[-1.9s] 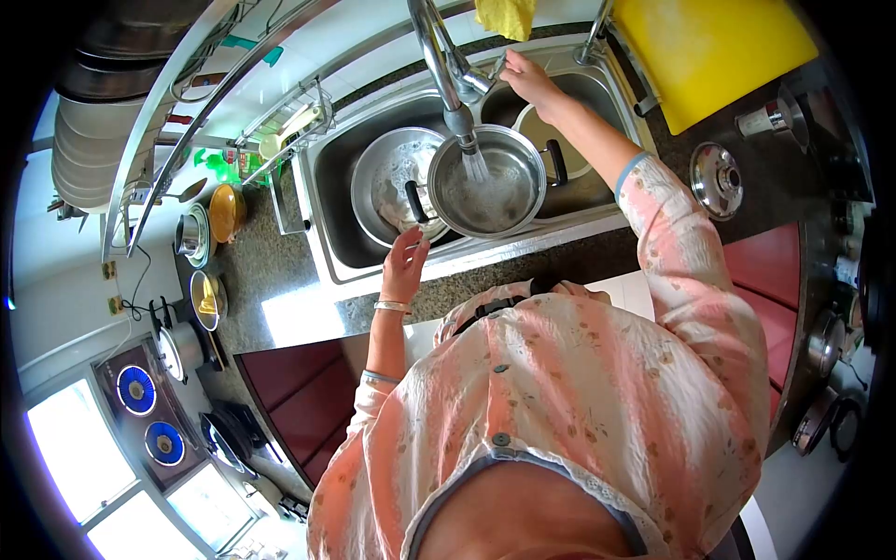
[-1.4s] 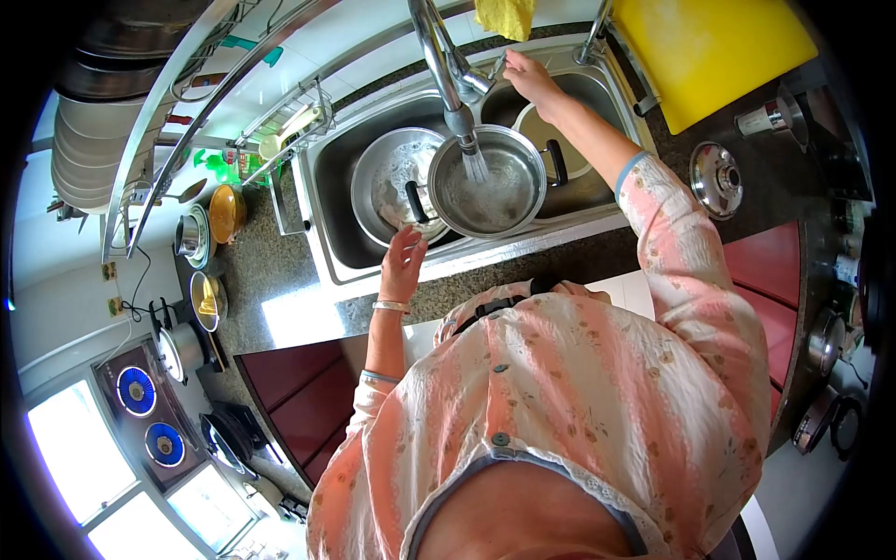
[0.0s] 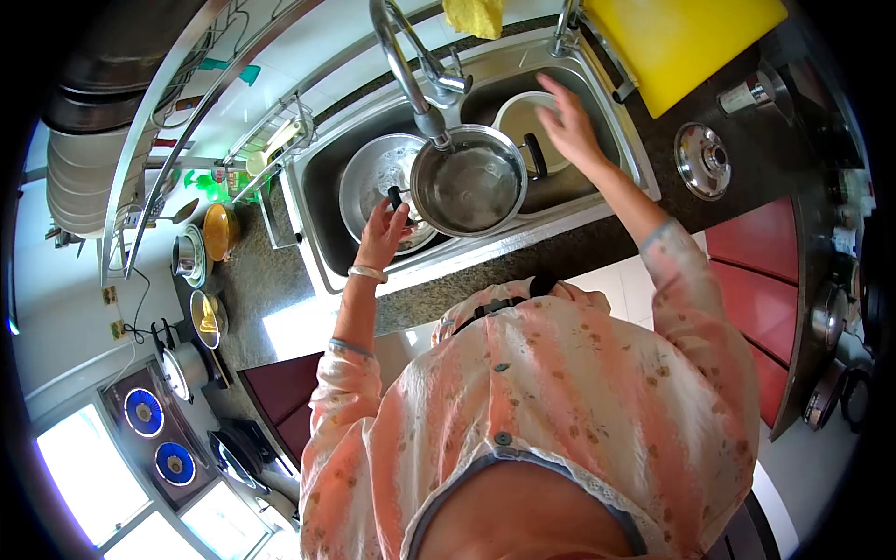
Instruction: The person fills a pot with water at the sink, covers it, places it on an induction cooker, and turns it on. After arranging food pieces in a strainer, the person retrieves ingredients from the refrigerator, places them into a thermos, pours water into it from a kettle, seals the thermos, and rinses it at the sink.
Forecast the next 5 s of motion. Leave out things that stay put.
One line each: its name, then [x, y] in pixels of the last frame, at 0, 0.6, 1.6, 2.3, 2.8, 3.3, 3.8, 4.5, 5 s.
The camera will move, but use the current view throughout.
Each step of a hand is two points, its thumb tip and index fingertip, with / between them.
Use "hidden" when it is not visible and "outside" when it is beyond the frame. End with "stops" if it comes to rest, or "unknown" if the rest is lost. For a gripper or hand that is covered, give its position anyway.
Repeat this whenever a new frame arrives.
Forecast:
steel pot with black handles: [468, 181] [467, 181] [464, 185] [466, 181] [473, 179] [469, 180] [475, 180] [355, 365] [314, 428]
domed steel pot lid: [701, 160] [702, 160] [453, 202] [447, 189] [451, 186] [451, 186] [458, 188] [332, 392] [298, 445]
curved chrome faucet spout: [399, 64] [399, 64] [399, 64] [399, 64] [390, 38] [334, 60] stops
left hand: [401, 208]/[398, 202] [416, 201]/[420, 200] [396, 187]/[422, 199] [398, 189]/[420, 205] [409, 195]/[423, 200] [419, 210]/[421, 194] [417, 209]/[422, 209] [339, 428]/[341, 434] [312, 478]/[311, 469]
right hand: [540, 108]/[542, 77] [706, 150]/[720, 140] [459, 202]/[440, 171] [447, 193]/[436, 160] [442, 183]/[433, 138] [405, 126]/[391, 87] [534, 150]/[528, 151] [345, 338]/[340, 356] [307, 443]/[316, 448]

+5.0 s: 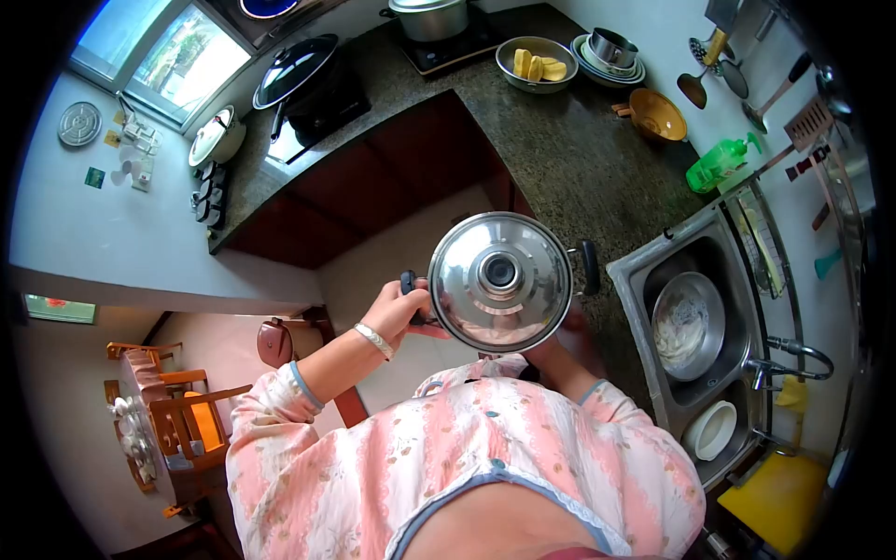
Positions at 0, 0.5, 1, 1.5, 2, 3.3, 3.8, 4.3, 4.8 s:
steel pot with black handles: [500, 283] [494, 178] [564, 167] stops
domed steel pot lid: [500, 279] [494, 159] [564, 148] stops
silver pressure cooker: [428, 14] [428, 14] [428, 14] [428, 14] [436, 11] [534, 7] stops
left hand: [431, 303]/[441, 294] [443, 170]/[453, 168] [520, 131]/[529, 134] [481, 48]/[489, 75] [385, 4]/[397, 10] outside outside [512, 43]/[516, 55] [528, 108]/[522, 121]
right hand: [508, 296]/[474, 293] [586, 155]/[562, 155] [623, 160]/[608, 164] [617, 71]/[630, 68] outside [565, 23]/[576, 20] [569, 15]/[584, 11] [648, 160]/[651, 190] [617, 151]/[616, 166]

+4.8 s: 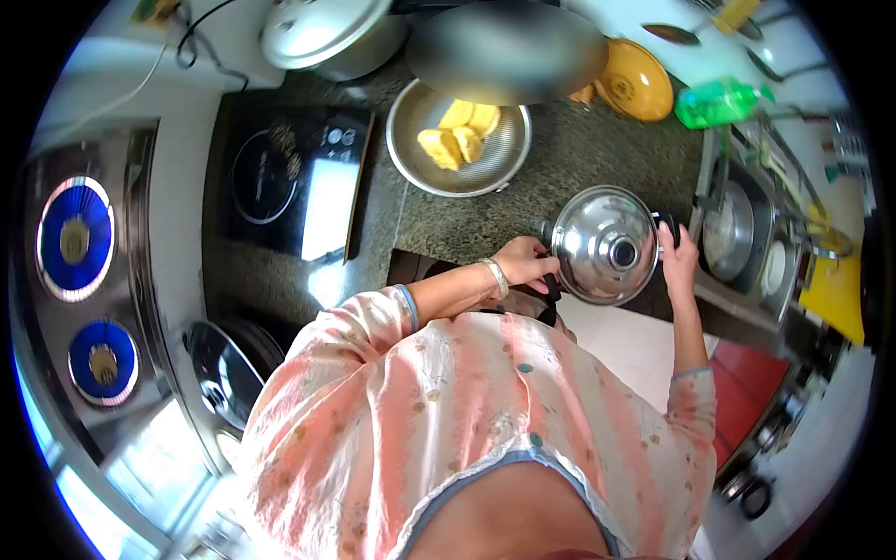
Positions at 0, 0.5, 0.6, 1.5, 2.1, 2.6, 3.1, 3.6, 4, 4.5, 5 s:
steel pot with black handles: [602, 246] [465, 238] [427, 229] [245, 180] stops
domed steel pot lid: [608, 246] [452, 248] [409, 239] [227, 177] stops
left hand: [557, 261]/[547, 263] [362, 302]/[377, 296] [327, 299]/[346, 292] [201, 225]/[210, 226] [209, 253]/[229, 241] [270, 259]/[285, 247] [304, 264]/[316, 254] [363, 214]/[371, 209] [348, 218]/[352, 213] [378, 183]/[357, 143] [389, 199]/[358, 157]
right hand: [663, 224]/[662, 230] [533, 178]/[542, 181] [475, 161]/[487, 162] [231, 120]/[248, 109] [292, 9]/outside outside [410, 82]/[373, 57] [463, 219]/[455, 214] [477, 229]/[469, 227] [501, 236]/[494, 233] [501, 235]/[494, 231]

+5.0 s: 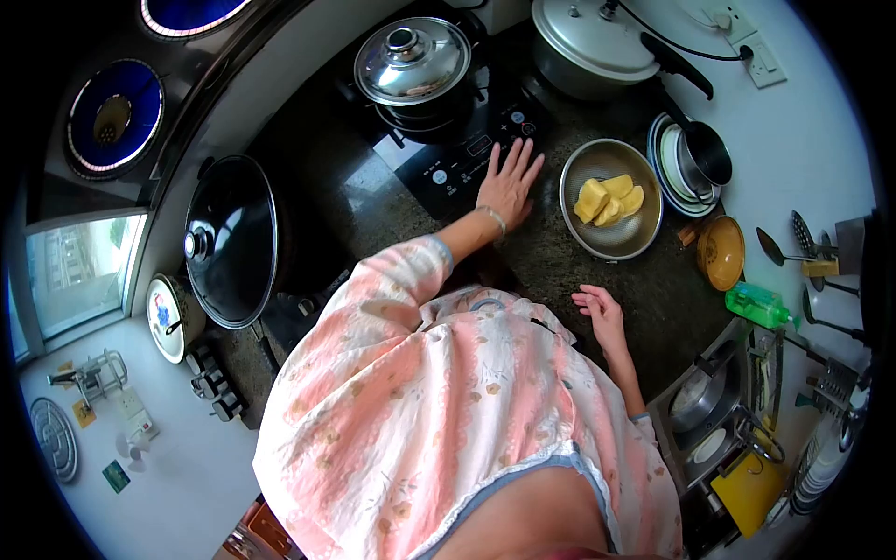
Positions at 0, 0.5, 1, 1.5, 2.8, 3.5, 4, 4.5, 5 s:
round steel strainer bowl: [610, 199] [610, 199] [610, 199] [610, 199] [622, 288] [642, 313] stops
peeled yellow food piece: [617, 186] [617, 186] [617, 186] [617, 186] [617, 186] [617, 186] [617, 186] [643, 285] [659, 303]
peeled yellow food piece: [631, 200] [631, 200] [631, 200] [631, 200] [631, 200] [631, 200] [650, 301] [666, 301] [681, 327]
peeled yellow food piece: [608, 211] [608, 211] [608, 211] [608, 211] [608, 211] [608, 211] [608, 211] [645, 327] [657, 344]
peeled yellow food piece: [589, 200] [589, 200] [589, 200] [589, 200] [601, 297] [625, 345] [629, 333] [634, 327] [636, 319]
left hand: [530, 204]/[543, 156] [463, 237]/[455, 193] [471, 233]/[460, 187] [472, 232]/[465, 188] [604, 302]/[634, 292] [628, 358]/[654, 348] [629, 348]/[653, 337] [633, 339]/[652, 327] [648, 346]/[653, 321]
right hand: [587, 295]/[580, 288] [581, 277]/[573, 271] [581, 283]/[574, 277] [582, 280]/[573, 274] [611, 333]/[607, 327] [679, 383]/[698, 375] [646, 309]/[654, 306] [664, 316]/[658, 307] [681, 337]/[684, 320]

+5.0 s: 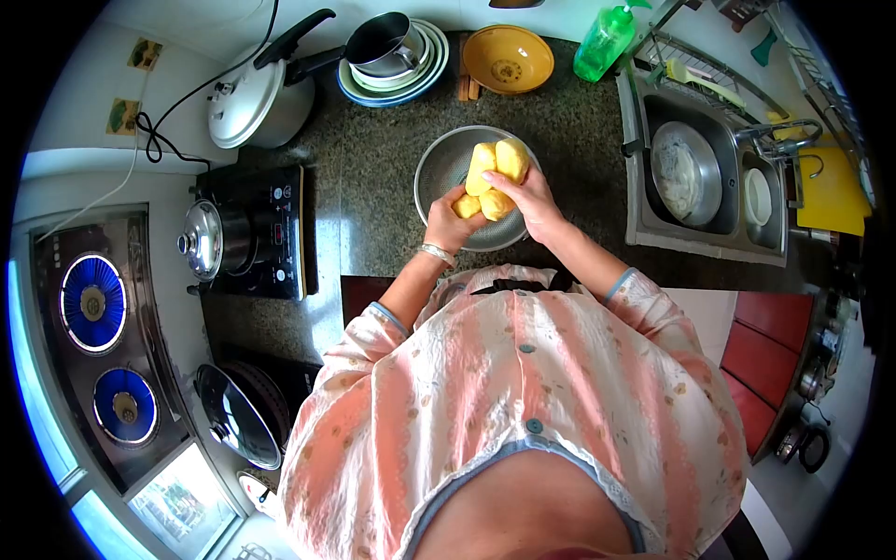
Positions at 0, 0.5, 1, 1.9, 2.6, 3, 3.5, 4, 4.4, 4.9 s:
peeled yellow food piece: [480, 168] [495, 143] [483, 163] [477, 189] [481, 191] [484, 194] [484, 186] [462, 161] [450, 161] [450, 161]
peeled yellow food piece: [511, 160] [529, 136] [513, 149] [500, 175] [502, 167] [499, 178] [499, 171] [471, 162] stops
peeled yellow food piece: [496, 203] [492, 201] [490, 208] [490, 208] [490, 208] [489, 207] [489, 206] [488, 205] [481, 207] [463, 173]
left hand: [493, 213]/[480, 190] [484, 214]/[471, 179] [492, 221]/[471, 155] [488, 210]/[486, 155] [505, 201]/[479, 171] [509, 208]/[488, 176] [510, 206]/[489, 171] [471, 170]/[460, 152] [472, 225]/[459, 195] [493, 200]/[464, 164]
right hand: [489, 175]/[498, 155] [510, 142]/[509, 138] [499, 159]/[502, 148] [493, 183]/[487, 172] [491, 169]/[492, 168] [501, 172]/[499, 178] [502, 167]/[495, 172] [490, 216]/[501, 191] [480, 218]/[487, 191] [474, 185]/[479, 166]

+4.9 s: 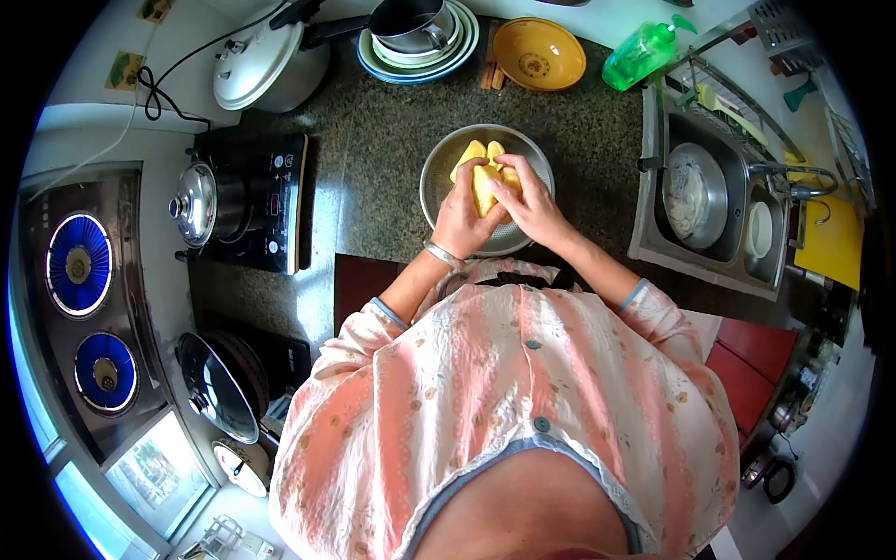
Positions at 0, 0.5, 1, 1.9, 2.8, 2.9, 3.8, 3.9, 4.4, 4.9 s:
peeled yellow food piece: [469, 155] [469, 155] [469, 155] [469, 155] [488, 153] [493, 153] [480, 167] stops
peeled yellow food piece: [496, 153] [496, 153] [496, 153] [496, 153] [508, 166] [514, 168] [509, 181] [509, 182] [514, 181] [507, 167]
peeled yellow food piece: [508, 189] [540, 194] [505, 202] stops
peeled yellow food piece: [483, 189] [460, 187] [447, 197] [451, 183] [452, 205] [452, 205] hidden hidden hidden hidden
left hand: [510, 201]/[484, 160] [472, 177]/[465, 156] [455, 231]/[471, 226] [452, 199]/[458, 170] [477, 174]/[498, 137] [489, 177]/[507, 135] [500, 169]/[479, 158] [499, 170]/[479, 160] [502, 176]/[485, 164] [482, 159]/[451, 143]
right hand: [493, 183]/[499, 164] [542, 153]/[513, 168] [500, 187]/[508, 174] [501, 215]/[507, 213] [510, 191]/[518, 153] [515, 187]/[515, 146] [488, 197]/[502, 172] [487, 197]/[500, 173] [497, 197]/[504, 181] [495, 186]/[504, 161]

